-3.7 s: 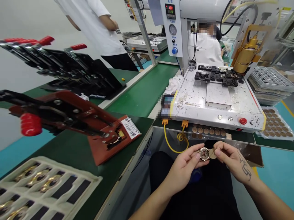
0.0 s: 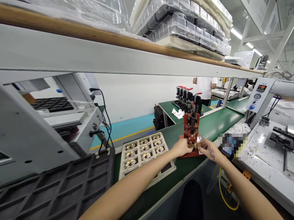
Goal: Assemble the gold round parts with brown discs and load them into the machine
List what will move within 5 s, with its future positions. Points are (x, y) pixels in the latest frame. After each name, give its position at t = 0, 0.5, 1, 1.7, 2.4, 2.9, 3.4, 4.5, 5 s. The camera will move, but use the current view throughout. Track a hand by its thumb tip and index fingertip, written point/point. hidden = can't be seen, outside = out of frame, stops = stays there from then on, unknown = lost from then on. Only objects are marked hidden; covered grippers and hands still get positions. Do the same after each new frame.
gold round watch case: (200, 144) (190, 148) stops
gold round watch case: (191, 145) (146, 140) (86, 151) (94, 155) (103, 159) (103, 159) (103, 159) hidden hidden
gold round watch case: (159, 149) (159, 149) (159, 149) (159, 149) (159, 149) (160, 149) (185, 144) outside outside
red-handled toggle press lever: (193, 101) (193, 101) (196, 104) (197, 126) stops
left hand: (193, 150)/(192, 147) (148, 142)/(145, 137) (90, 150)/(84, 151) (128, 148)/(129, 146) (186, 150)/(190, 146) (166, 147)/(163, 148) (182, 147)/(184, 148) outside outside
right hand: (198, 147)/(198, 146) (193, 146)/(195, 145) (200, 99)/(193, 101) (214, 145)/(210, 145) (208, 155)/(203, 150) (215, 161)/(211, 157) (232, 176)/(226, 172) outside outside

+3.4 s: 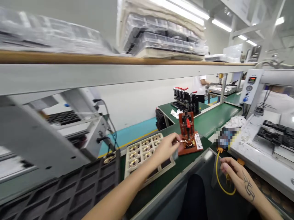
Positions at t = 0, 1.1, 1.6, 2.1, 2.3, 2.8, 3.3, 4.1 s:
gold round watch case: (182, 141) outside outside outside outside outside stops
gold round watch case: hidden outside outside outside outside (279, 148) (257, 191) (245, 189)
left hand: (178, 143)/(180, 143) outside outside outside outside (280, 154)/(283, 147) (255, 196)/(260, 189) (251, 193)/(252, 191)
right hand: (223, 163)/(219, 161) outside outside outside outside outside outside (260, 193)/(253, 187)

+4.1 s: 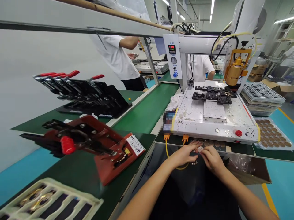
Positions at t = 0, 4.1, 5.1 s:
gold round watch case: (194, 159) hidden (206, 181)
left hand: (198, 159)/(198, 156) (176, 165)/(174, 165) (189, 175)/(194, 170)

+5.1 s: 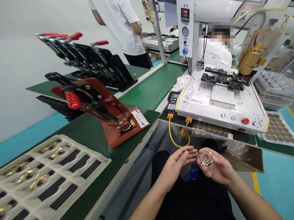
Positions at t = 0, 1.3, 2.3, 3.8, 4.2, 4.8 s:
gold round watch case: (206, 158) (193, 153) (199, 130) (194, 149) (194, 151) (195, 153)
brown disc: hidden hidden (204, 136) (206, 148) (203, 151) (195, 154)
left hand: (189, 151)/(194, 148) (200, 158)/(197, 147) (203, 135)/(201, 128) (191, 147)/(195, 141) (191, 151)/(196, 143) (192, 154)/(197, 145)
right hand: (212, 157)/(199, 153) (216, 140)/(210, 144) (204, 142)/(198, 141) (208, 144)/(208, 149) (205, 146)/(208, 154) (198, 150)/(201, 157)

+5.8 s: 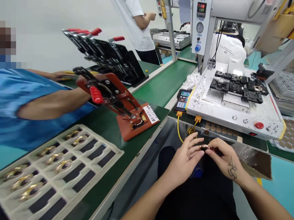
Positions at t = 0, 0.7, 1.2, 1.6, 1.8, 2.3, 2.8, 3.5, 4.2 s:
gold round watch case: (138, 123) (138, 123) (138, 123) (138, 123) (138, 123) (114, 129) (72, 139) hidden outside
gold round watch case: (204, 147) (198, 149) (188, 141) (182, 127) (160, 120) (143, 117) (139, 120) (134, 126) (134, 126)
brown disc: (204, 148) (198, 149) (188, 140) (182, 127) (160, 120) (143, 117) hidden hidden hidden
red-handled toggle press lever: (96, 95) (96, 95) (96, 95) (62, 59) (36, 32) (27, 47) (27, 47) (85, 93) (90, 94)
left hand: (203, 153)/(201, 136) (201, 152)/(200, 153) (153, 123)/(155, 123) (72, 40)/(76, 81) outside/(40, 33) unknown
right hand: (207, 150)/(205, 152) (200, 152)/(198, 148) (190, 146)/(184, 138) (180, 133)/(178, 125) (161, 126)/(160, 119) (143, 120)/(142, 118) unknown

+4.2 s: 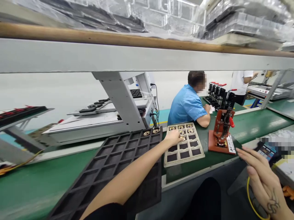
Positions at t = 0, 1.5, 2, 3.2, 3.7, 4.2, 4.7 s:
left hand: (183, 137)/(180, 138) outside outside outside outside outside outside

